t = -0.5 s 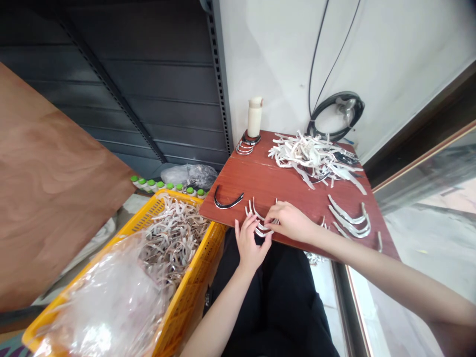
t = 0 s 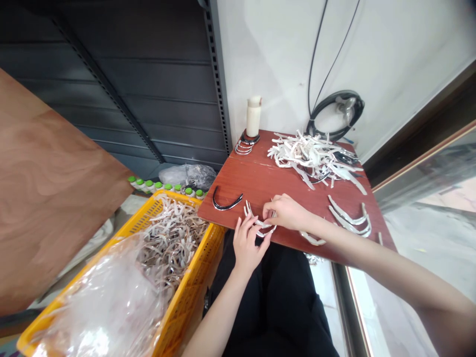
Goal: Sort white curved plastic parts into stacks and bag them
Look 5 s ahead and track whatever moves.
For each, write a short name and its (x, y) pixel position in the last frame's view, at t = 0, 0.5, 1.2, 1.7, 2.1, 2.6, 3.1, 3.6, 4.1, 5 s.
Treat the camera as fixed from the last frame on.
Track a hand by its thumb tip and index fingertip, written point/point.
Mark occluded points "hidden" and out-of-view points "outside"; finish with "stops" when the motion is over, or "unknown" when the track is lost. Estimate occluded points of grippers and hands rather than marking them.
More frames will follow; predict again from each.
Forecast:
long wavy white plastic strip: hidden hidden hidden hidden hidden hidden hidden (298, 162) (254, 176) (259, 172)
left hand: (267, 234)/(263, 227) (267, 233)/(266, 226) (267, 233)/(266, 231) (264, 234)/(267, 226) (265, 230)/(266, 222) (264, 229)/(266, 215) stops
right hand: (266, 222)/(266, 220) (266, 222)/(264, 223) (267, 218)/(266, 219) (269, 217)/(267, 217) (267, 218)/(264, 220) (303, 175)/(303, 176) (305, 167)/(306, 169) (303, 155)/(311, 160) (271, 174)/(264, 173) (289, 175)/(290, 177)

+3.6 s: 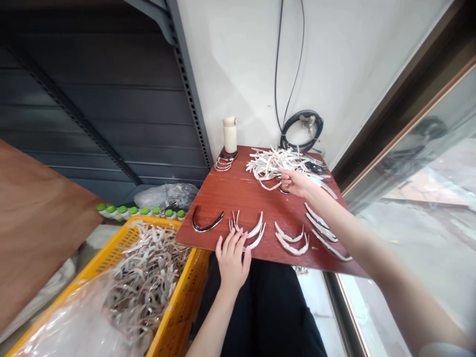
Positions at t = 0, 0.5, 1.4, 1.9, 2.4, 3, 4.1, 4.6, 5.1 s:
long wavy white plastic strip: (272, 177) (233, 193) (237, 189) stops
white curved plastic part: hidden hidden (263, 188) (244, 214) (245, 221) (241, 220) (243, 216) (247, 241) (246, 239)
right hand: (276, 169)/(283, 173) (249, 189)/(243, 189) (267, 188)/(269, 190) (246, 214)/(246, 216) (247, 218)/(250, 222) (242, 221)/(245, 222) (246, 216)/(249, 219) (253, 245)/(253, 248) (246, 256)/(247, 258)

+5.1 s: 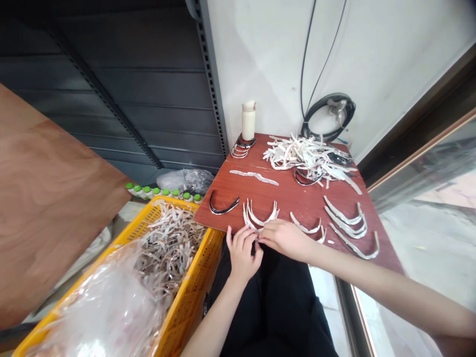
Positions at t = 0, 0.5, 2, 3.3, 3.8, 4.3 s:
white curved plastic part: hidden hidden (270, 171) (259, 232) (264, 233) (265, 234)
left hand: (255, 243)/(259, 235) (254, 242)/(258, 234) (259, 238)/(257, 230) (254, 239)/(256, 228) (256, 235)/(258, 229) (255, 236)/(256, 225)
right hand: (260, 240)/(260, 242) (259, 231)/(261, 228) (273, 175)/(275, 177) (260, 237)/(261, 232) (271, 231)/(271, 230) (274, 233)/(272, 232)

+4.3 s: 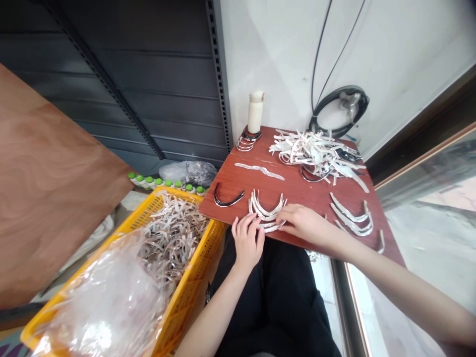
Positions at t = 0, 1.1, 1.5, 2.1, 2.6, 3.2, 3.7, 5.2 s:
right hand: (280, 227)/(278, 226) (285, 208)/(281, 209) (284, 216)/(280, 218) (286, 216)/(289, 221) (284, 217)/(281, 220) (303, 224)/(301, 227) (287, 229)/(284, 226) (286, 245)/(285, 234)

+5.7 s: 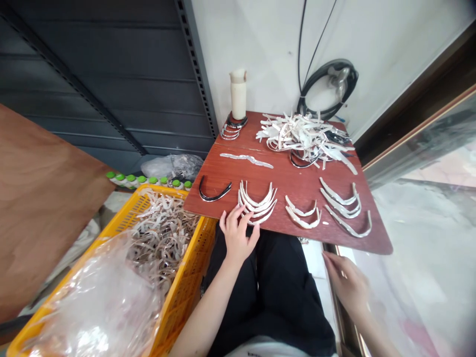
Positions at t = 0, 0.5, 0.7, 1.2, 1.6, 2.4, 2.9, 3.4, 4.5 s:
left hand: (255, 224)/(253, 214) (254, 224)/(254, 217) (254, 223)/(254, 217) (254, 224)/(255, 218) (253, 223)/(254, 217) (253, 221)/(243, 207) (195, 248)/(189, 238) (133, 293)/(120, 296) (153, 285)/(152, 289)
right hand: (327, 260)/(325, 255) (334, 290)/(331, 284) (317, 267)/(311, 265) (258, 205)/(259, 207) (257, 204)/(257, 208) (253, 210)/(252, 209) (252, 214)/(255, 208) (251, 218)/(255, 208) (222, 267)/(215, 260)

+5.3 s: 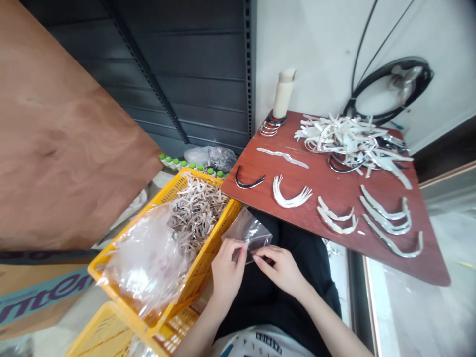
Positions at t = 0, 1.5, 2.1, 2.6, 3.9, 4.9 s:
stack of white curved plastic parts: (288, 202) (263, 250) (265, 246) (268, 255) (255, 249) hidden
left hand: (245, 247)/(246, 249) (250, 254)/(251, 239) (255, 270)/(266, 248) (252, 265)/(261, 245) (259, 278)/(271, 256) (233, 238)/(236, 234)
right hand: (258, 256)/(254, 261) (268, 262)/(269, 257) (263, 256)/(262, 256) (280, 252)/(282, 248) (265, 254)/(262, 261) (267, 250)/(264, 247)

